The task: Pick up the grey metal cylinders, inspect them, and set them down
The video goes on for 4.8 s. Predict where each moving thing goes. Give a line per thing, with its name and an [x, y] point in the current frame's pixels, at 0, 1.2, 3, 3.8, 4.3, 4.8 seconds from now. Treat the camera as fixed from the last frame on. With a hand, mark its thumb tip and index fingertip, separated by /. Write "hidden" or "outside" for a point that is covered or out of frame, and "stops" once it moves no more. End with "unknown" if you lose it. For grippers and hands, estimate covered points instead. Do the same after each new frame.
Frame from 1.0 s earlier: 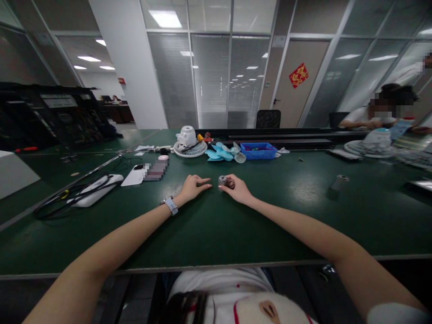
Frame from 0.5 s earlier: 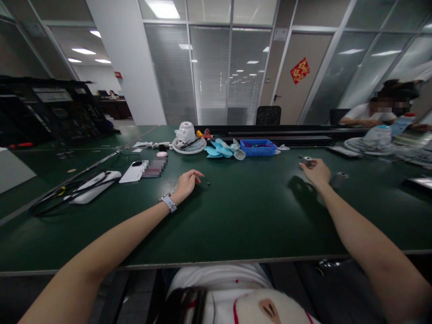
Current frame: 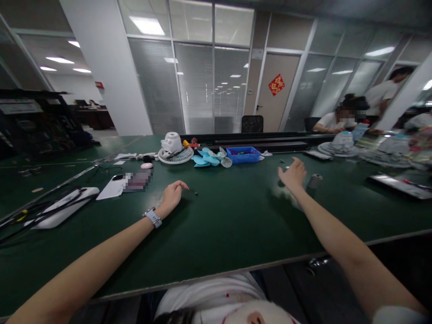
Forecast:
grey metal cylinder: [283, 173] [283, 173] hidden [206, 184] [206, 188] [202, 189]
left hand: [179, 188]/[186, 189] [177, 188]/[183, 190] [177, 190]/[183, 192] [185, 186]/[189, 187] [204, 182]/[203, 182] unknown
right hand: [276, 169]/[288, 160] [253, 168]/[252, 168] unknown

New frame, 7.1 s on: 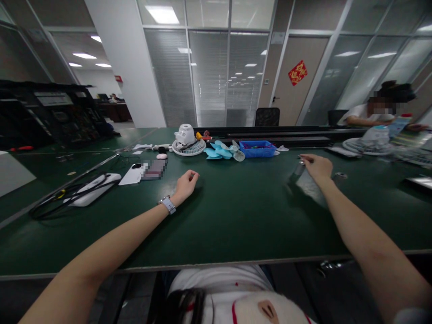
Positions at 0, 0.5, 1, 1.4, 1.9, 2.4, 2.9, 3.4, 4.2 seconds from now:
grey metal cylinder: [300, 168] [300, 168] [301, 168] [302, 167] [299, 164] [222, 183] [222, 183] [221, 184] [297, 168]
left hand: [198, 174]/[198, 177] [198, 175]/[199, 177] [197, 175]/[198, 178] [196, 175]/[196, 178] [196, 173]/[197, 177] [210, 177]/[211, 175] [222, 178]/[223, 178] [209, 185]/[209, 184] [194, 184]/[201, 182]

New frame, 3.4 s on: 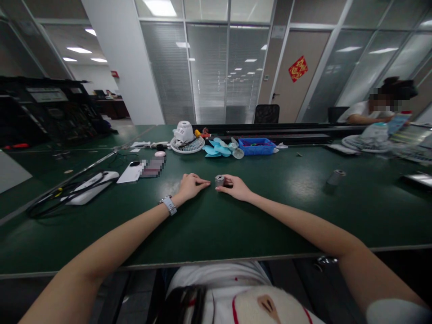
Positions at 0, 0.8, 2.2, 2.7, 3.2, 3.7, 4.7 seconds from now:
grey metal cylinder: [219, 181] [295, 165] [293, 166] [293, 166] [297, 163] [295, 164] [225, 172]
left hand: [208, 182]/[208, 181] [192, 181]/[199, 179] stops
right hand: [216, 191]/[214, 178] [288, 166]/[299, 163] [297, 158]/[295, 156] [297, 157]/[295, 156] [291, 161]/[299, 155] [288, 166]/[296, 163] [221, 177]/[224, 169]

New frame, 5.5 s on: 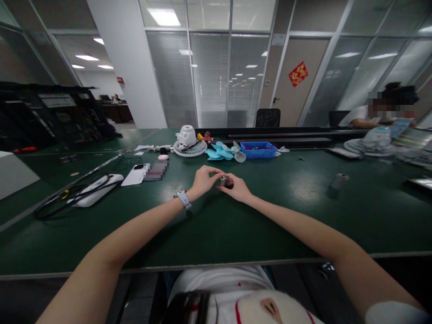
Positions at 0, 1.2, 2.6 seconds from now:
grey metal cylinder: [223, 181] [300, 167] [299, 169]
small dark metal nut: [223, 175] [212, 184] [303, 160]
left hand: [222, 173]/[222, 174] [195, 165]/[201, 175] [198, 168]/[202, 177]
right hand: [218, 188]/[220, 178] [294, 168]/[304, 166] [305, 161]/[306, 157]

